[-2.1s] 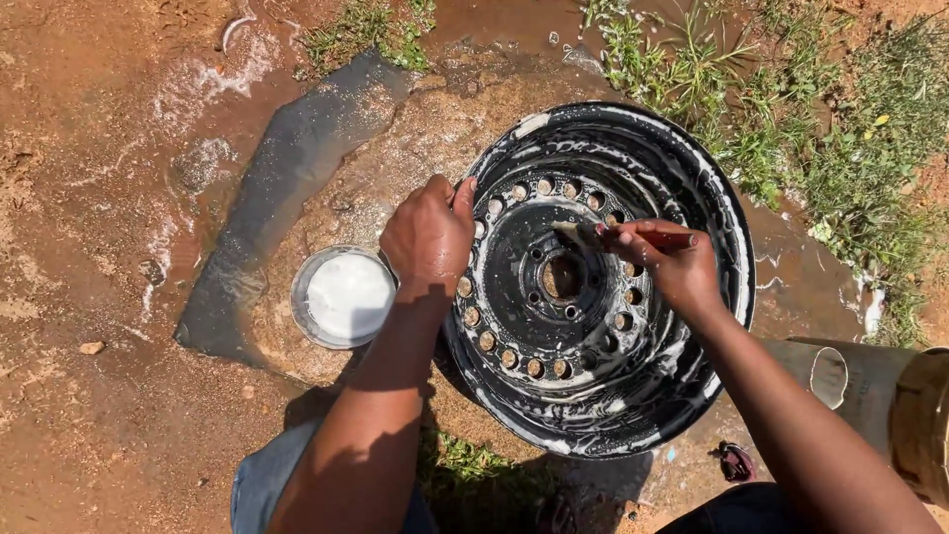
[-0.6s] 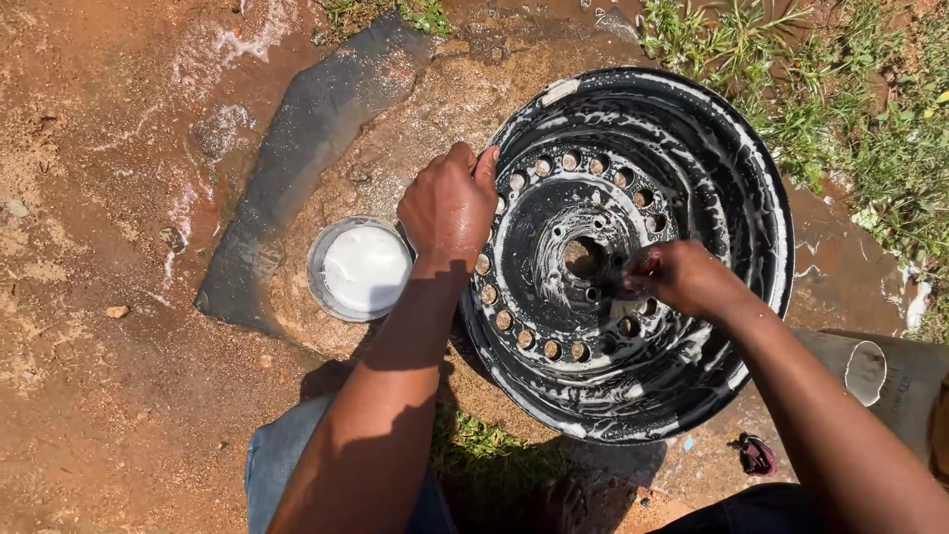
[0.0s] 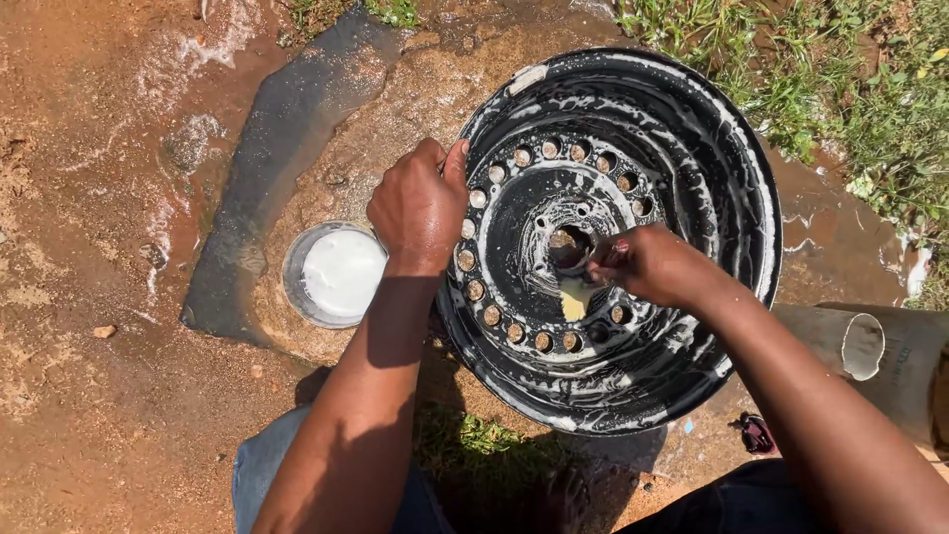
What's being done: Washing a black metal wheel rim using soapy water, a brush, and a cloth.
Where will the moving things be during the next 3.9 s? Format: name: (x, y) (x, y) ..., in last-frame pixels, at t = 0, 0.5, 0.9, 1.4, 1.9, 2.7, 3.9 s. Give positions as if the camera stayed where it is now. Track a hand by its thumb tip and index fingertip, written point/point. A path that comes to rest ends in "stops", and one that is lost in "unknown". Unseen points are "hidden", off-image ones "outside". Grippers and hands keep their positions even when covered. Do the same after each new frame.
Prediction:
black metal wheel rim: (608, 240) (600, 245) (598, 235) (592, 237) (588, 233) (590, 231) (596, 235)
red-handled paintbrush: (593, 277) (604, 277) (612, 254) (627, 215) (615, 212) (561, 204) (547, 210)
right hand: (589, 270)/(585, 266) (605, 269)/(600, 266) (618, 256)/(606, 245) (630, 233)/(620, 226) (614, 217)/(608, 209) (573, 196)/(568, 193) (556, 218)/(547, 204)

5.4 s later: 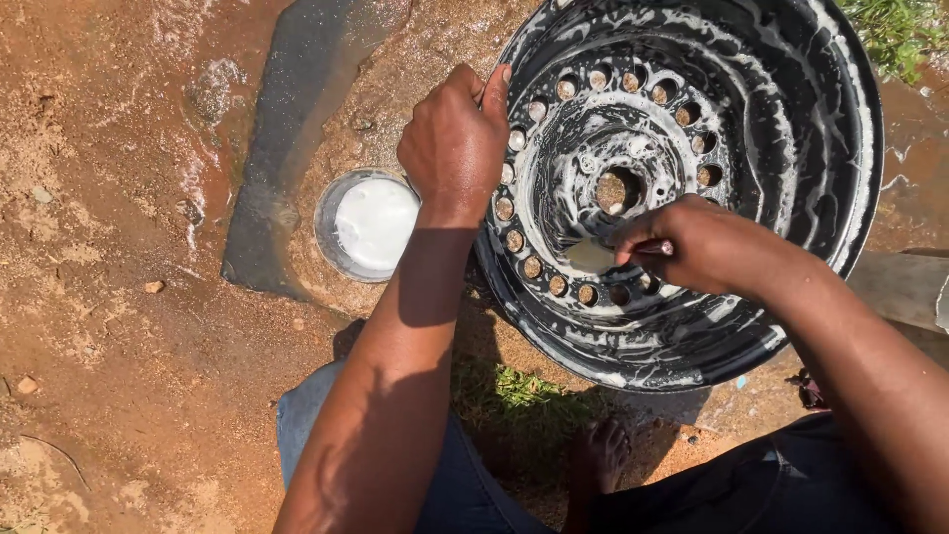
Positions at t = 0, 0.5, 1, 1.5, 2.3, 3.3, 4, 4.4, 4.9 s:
black metal wheel rim: (670, 181) (678, 184) (688, 184) (689, 190) (697, 181) (711, 173) (684, 177) (698, 192) (698, 205)
red-handled paintbrush: (620, 252) (712, 228) (747, 183) (728, 201) (692, 107) (664, 113) (401, 161) (657, 64) (841, 6)
left hand: (503, 73)/(483, 111) (516, 68)/(489, 108) (524, 67)/(495, 105) (529, 61)/(499, 100) (520, 61)/(494, 104) (534, 47)/(501, 83) (534, 67)/(483, 37) (521, 56)/(494, 55) (538, 32)/(507, 58)
right hand: (640, 261)/(626, 261) (705, 257)/(681, 258) (760, 176)/(738, 172) (762, 165)/(744, 174) (738, 87)/(714, 96) (709, 107)/(690, 103) (415, 187)/(392, 150) (739, 67)/(711, 57) (870, 24)/(859, 13)

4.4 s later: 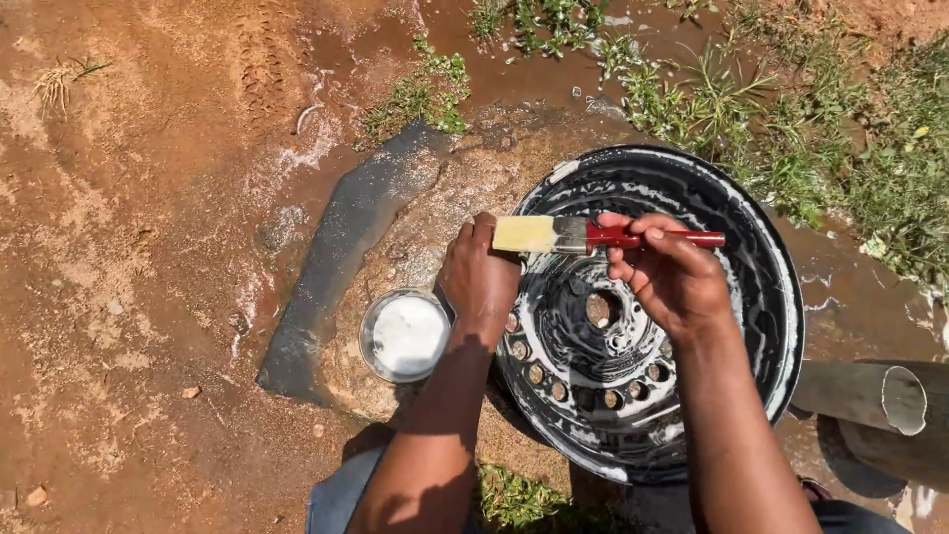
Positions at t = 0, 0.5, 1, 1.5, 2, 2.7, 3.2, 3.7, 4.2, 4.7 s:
red-handled paintbrush: (601, 236) (695, 204) (722, 316) (764, 293) (805, 260) (696, 203) (683, 214) (664, 212) (591, 284) (566, 324)
left hand: (513, 235)/(495, 235) (523, 222)/(503, 237) (517, 229)/(497, 247) (516, 233)/(495, 251) (513, 234)/(493, 253) (518, 235)/(498, 253) (523, 232)/(505, 248) (522, 230)/(504, 251) (521, 235)/(508, 263) (517, 234)/(503, 264)
right hand: (648, 236)/(630, 231) (714, 212)/(706, 207) (719, 313)/(734, 321) (753, 287)/(747, 284) (808, 264)/(786, 261) (703, 201)/(686, 204) (693, 218)/(682, 208) (673, 212)/(662, 207) (599, 290)/(592, 305) (567, 303)/(565, 318)

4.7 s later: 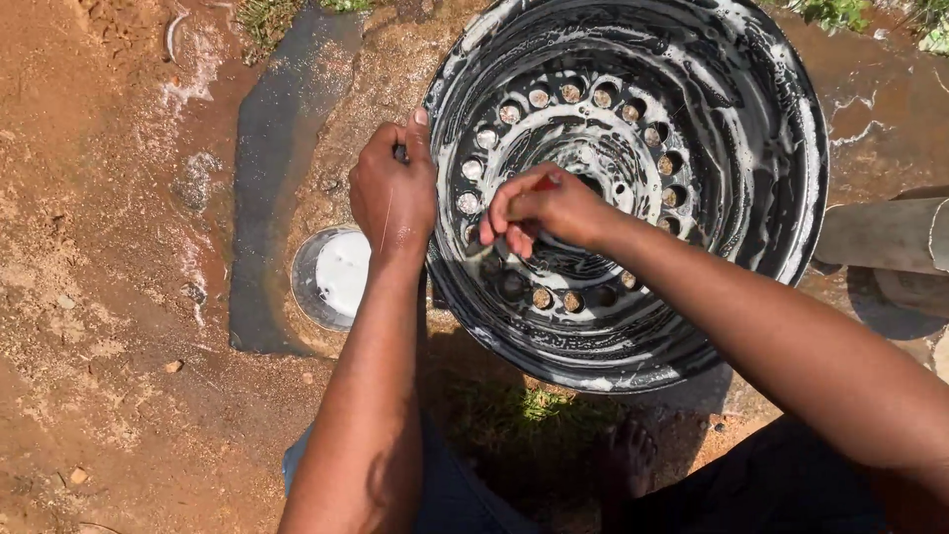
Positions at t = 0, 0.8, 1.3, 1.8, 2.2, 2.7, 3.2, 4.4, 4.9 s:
black metal wheel rim: (623, 187) (602, 185) (579, 198) (577, 210) (579, 207) (568, 207) hidden (534, 218) (543, 200)
red-handled paintbrush: (507, 220) (562, 268) (615, 276) (618, 287) (621, 292) (646, 193) (655, 156) (597, 109) (604, 94)
left hand: (421, 110)/(418, 155) (420, 123)/(416, 163) (416, 136)/(406, 175) (415, 151)/(403, 178) (411, 155)/(399, 176) (415, 161)/(401, 181) unknown
right hand: (505, 191)/(504, 213) (561, 283)/(567, 301) (611, 278)/(629, 292) (604, 266)/(621, 290) (614, 270)/(626, 290) (648, 227)/(655, 238) (654, 178)/(654, 189) (606, 147)/(604, 146) (614, 101)/(620, 94)

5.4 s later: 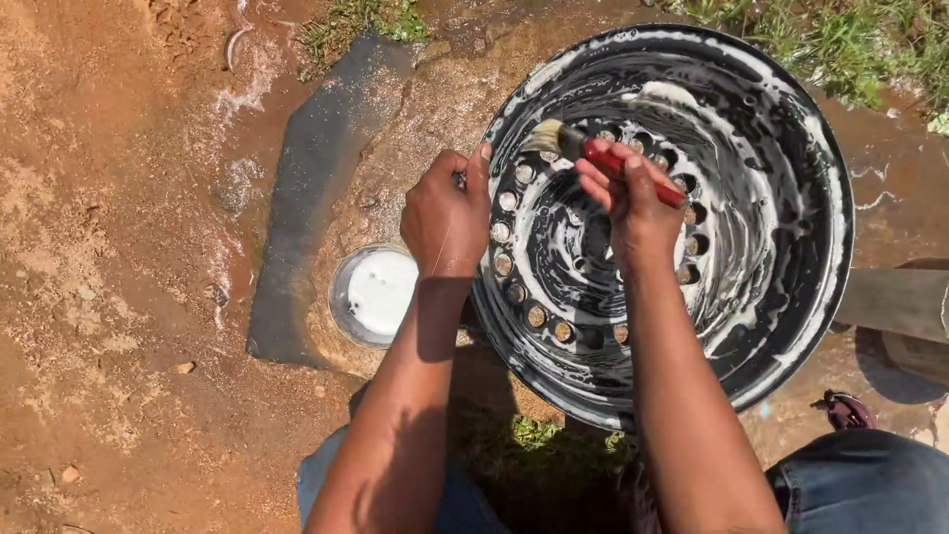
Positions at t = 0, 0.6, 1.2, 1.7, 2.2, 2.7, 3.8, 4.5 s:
black metal wheel rim: (661, 230) (678, 238) (673, 247) (672, 242) (664, 235) (652, 245) (610, 253) (605, 260)
red-handled paintbrush: (596, 156) (691, 149) (700, 160) (661, 128) (617, 139) (566, 238) (746, 335) (777, 196)
left hand: (483, 149)/(470, 182) (505, 143)/(487, 174) (503, 142)/(486, 179) (503, 140)/(486, 177) (454, 136)/(472, 172) (488, 158)/(476, 192) (482, 179)/(462, 204) (476, 183)/(455, 212)
right hand: (660, 155)/(641, 143) (665, 166)/(640, 157) (692, 158)/(671, 144) (646, 163)/(626, 159) (608, 167)/(591, 182) (560, 263)/(555, 283) (724, 323)/(734, 351) (766, 228)/(766, 241)

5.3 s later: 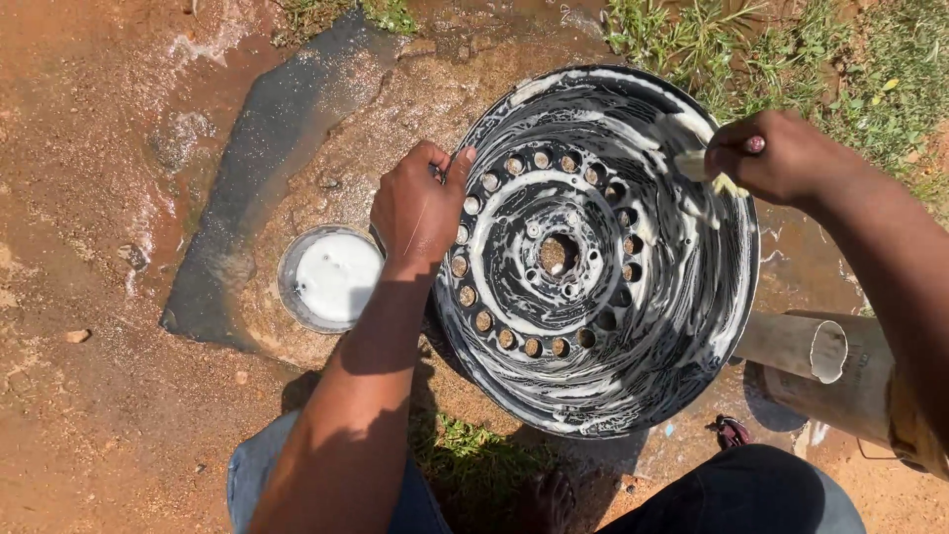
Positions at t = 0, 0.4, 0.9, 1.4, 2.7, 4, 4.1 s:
black metal wheel rim: (595, 252) (604, 263) (617, 269) (617, 284) (624, 271) (589, 252) (598, 246)
red-handled paintbrush: (718, 159) (706, 127) (686, 119) (719, 197) (684, 181) (496, 267) (524, 290)
left hand: (469, 155)/(446, 178) (473, 148)/(448, 169) (489, 145)/(461, 171) (488, 133)/(467, 167) (497, 141)/(470, 157) (471, 132)/(444, 152) (469, 133)/(443, 154)
right hand: (721, 148)/(708, 154) (714, 118)/(700, 119) (696, 123)/(672, 122) (685, 184)/(672, 177) (695, 194)/(688, 192) (514, 278)/(502, 295) (536, 282)/(531, 299)

